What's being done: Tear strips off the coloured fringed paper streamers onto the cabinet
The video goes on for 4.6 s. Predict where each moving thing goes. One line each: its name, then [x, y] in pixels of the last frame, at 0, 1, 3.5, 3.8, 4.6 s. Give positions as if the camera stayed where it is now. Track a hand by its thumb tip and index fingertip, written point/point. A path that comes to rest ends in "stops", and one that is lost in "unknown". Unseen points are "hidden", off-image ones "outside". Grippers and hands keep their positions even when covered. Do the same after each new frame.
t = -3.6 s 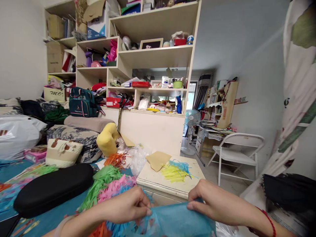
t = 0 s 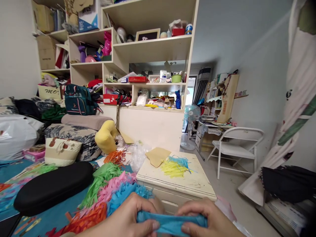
blue fringed paper sheet: [171, 223] [167, 232] [176, 233] outside [169, 232]
left hand: [162, 223]/[157, 222] [150, 231]/outside [152, 231]/outside [154, 231]/outside outside
right hand: [180, 230]/[173, 218] outside/[179, 222] unknown

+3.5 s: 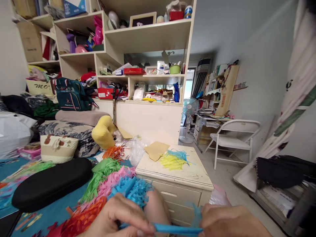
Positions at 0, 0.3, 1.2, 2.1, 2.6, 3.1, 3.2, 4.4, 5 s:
blue fringed paper sheet: [175, 229] [175, 232] [168, 225] [175, 224] [179, 228] [186, 234] [184, 233] [137, 180] [136, 170]
left hand: [150, 228]/[161, 235] [152, 227]/outside outside/[162, 234] [169, 218]/outside [174, 228]/outside [173, 232]/outside [172, 232]/outside [139, 176]/[140, 180] unknown

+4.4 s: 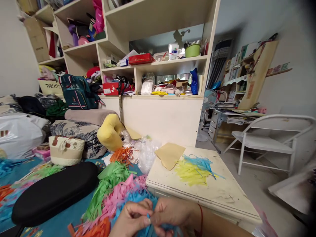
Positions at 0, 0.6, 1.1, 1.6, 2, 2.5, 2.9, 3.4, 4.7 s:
blue fringed paper sheet: [149, 217] [146, 199] [145, 186] [156, 193] [166, 207] [178, 223] [177, 223] [182, 221] [189, 160]
right hand: [142, 219]/[160, 234] [142, 161]/[144, 158] [142, 155]/[143, 154] [158, 192]/[159, 184] [170, 205]/[173, 200] [180, 224]/[183, 210] [178, 226]/[180, 212] [187, 220]/[187, 220] [196, 153]/[197, 150]

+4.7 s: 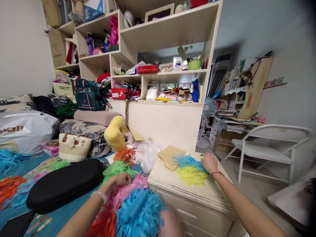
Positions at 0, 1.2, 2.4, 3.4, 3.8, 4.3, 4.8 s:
pink fringed paper sheet: hidden hidden [132, 177] [198, 221] outside outside outside
stack of pink fringed paper: [124, 191] [124, 196] [126, 203] outside stops
right hand: [195, 155]/[196, 152] [141, 174]/[139, 176] [136, 162]/[132, 166] [219, 232]/[207, 213] outside unknown

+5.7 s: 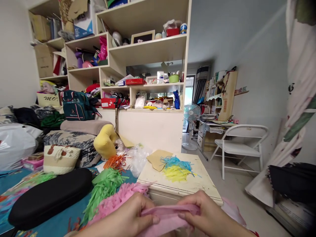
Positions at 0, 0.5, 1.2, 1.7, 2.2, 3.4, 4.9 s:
pink fringed paper sheet: [168, 217] [173, 227] [166, 228] [181, 226] [182, 226] [174, 229] outside
left hand: [161, 219]/[155, 229] [144, 224]/[155, 233] [149, 210]/[165, 189] [179, 227]/outside [183, 234]/[159, 236] outside outside
right hand: [182, 215]/[175, 221] [198, 233]/outside [192, 220]/outside [194, 220]/outside outside/[184, 227] outside outside

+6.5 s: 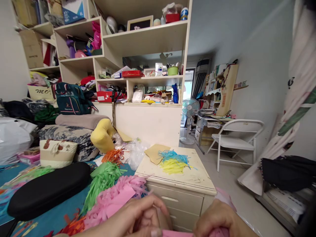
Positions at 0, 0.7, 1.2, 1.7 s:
pink fringed paper sheet: [177, 234] [171, 229] [172, 223] [176, 223]
left hand: outside/[169, 234] [157, 231]/[172, 230] outside/[165, 229] [176, 221]/[170, 235]

